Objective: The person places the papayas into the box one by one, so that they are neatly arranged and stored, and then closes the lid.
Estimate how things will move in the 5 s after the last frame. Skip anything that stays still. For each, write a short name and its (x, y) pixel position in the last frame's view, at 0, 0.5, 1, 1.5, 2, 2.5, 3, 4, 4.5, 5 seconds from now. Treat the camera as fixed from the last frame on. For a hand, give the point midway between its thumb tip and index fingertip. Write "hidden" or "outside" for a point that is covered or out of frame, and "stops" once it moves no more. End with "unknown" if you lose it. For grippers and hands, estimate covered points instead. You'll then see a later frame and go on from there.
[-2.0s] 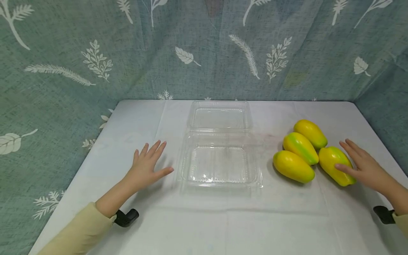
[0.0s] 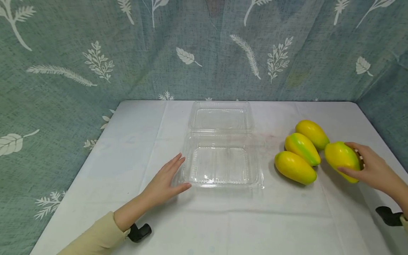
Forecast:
yellow-green papaya: (343, 161) (343, 151) (335, 136) (317, 127) (293, 124) (269, 129) (254, 136) (236, 145) (236, 148) (236, 149)
right hand: (332, 156) (334, 145) (325, 132) (307, 124) (284, 124) (261, 129) (246, 136) (229, 146) (228, 148) (225, 148)

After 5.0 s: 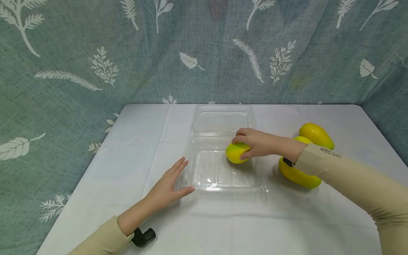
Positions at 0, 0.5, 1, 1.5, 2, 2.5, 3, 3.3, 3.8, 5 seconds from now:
right hand: (229, 151) (227, 151) (228, 148) (237, 141) (258, 142) (277, 152) (284, 163) (286, 167) (288, 171) (284, 171)

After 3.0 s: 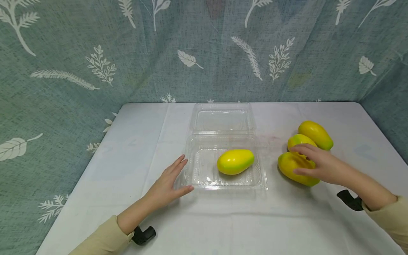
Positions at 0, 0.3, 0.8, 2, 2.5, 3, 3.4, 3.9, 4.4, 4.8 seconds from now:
yellow-green papaya: (298, 169) (298, 169) (295, 174) (293, 174) (291, 165) (282, 159) (271, 159) (261, 162) (250, 168) (243, 171)
right hand: (283, 162) (285, 165) (287, 170) (283, 170) (283, 162) (273, 160) (262, 160) (251, 163) (242, 169) (236, 172)

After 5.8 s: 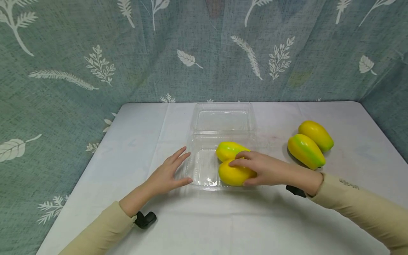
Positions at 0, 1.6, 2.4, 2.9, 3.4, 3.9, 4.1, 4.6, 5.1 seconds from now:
right hand: (229, 175) (246, 167) (276, 148) (289, 146) (292, 143) (295, 144) (296, 144) (293, 146) (293, 144)

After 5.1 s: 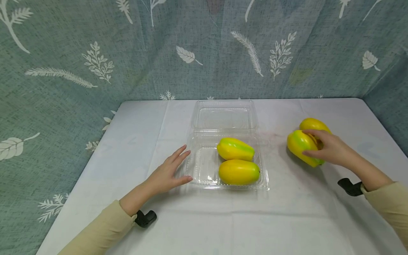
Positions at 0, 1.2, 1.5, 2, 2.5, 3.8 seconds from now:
yellow-green papaya: (305, 148) (295, 128) (285, 125) (268, 120) (243, 125) (208, 140)
right hand: (294, 142) (284, 124) (274, 122) (257, 119) (233, 125) (199, 139)

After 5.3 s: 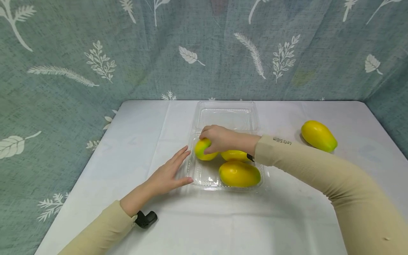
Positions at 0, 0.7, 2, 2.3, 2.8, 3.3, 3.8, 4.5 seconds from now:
right hand: (194, 146) (196, 141) (278, 115) (296, 118) (310, 122) (311, 127) (311, 130) (310, 132)

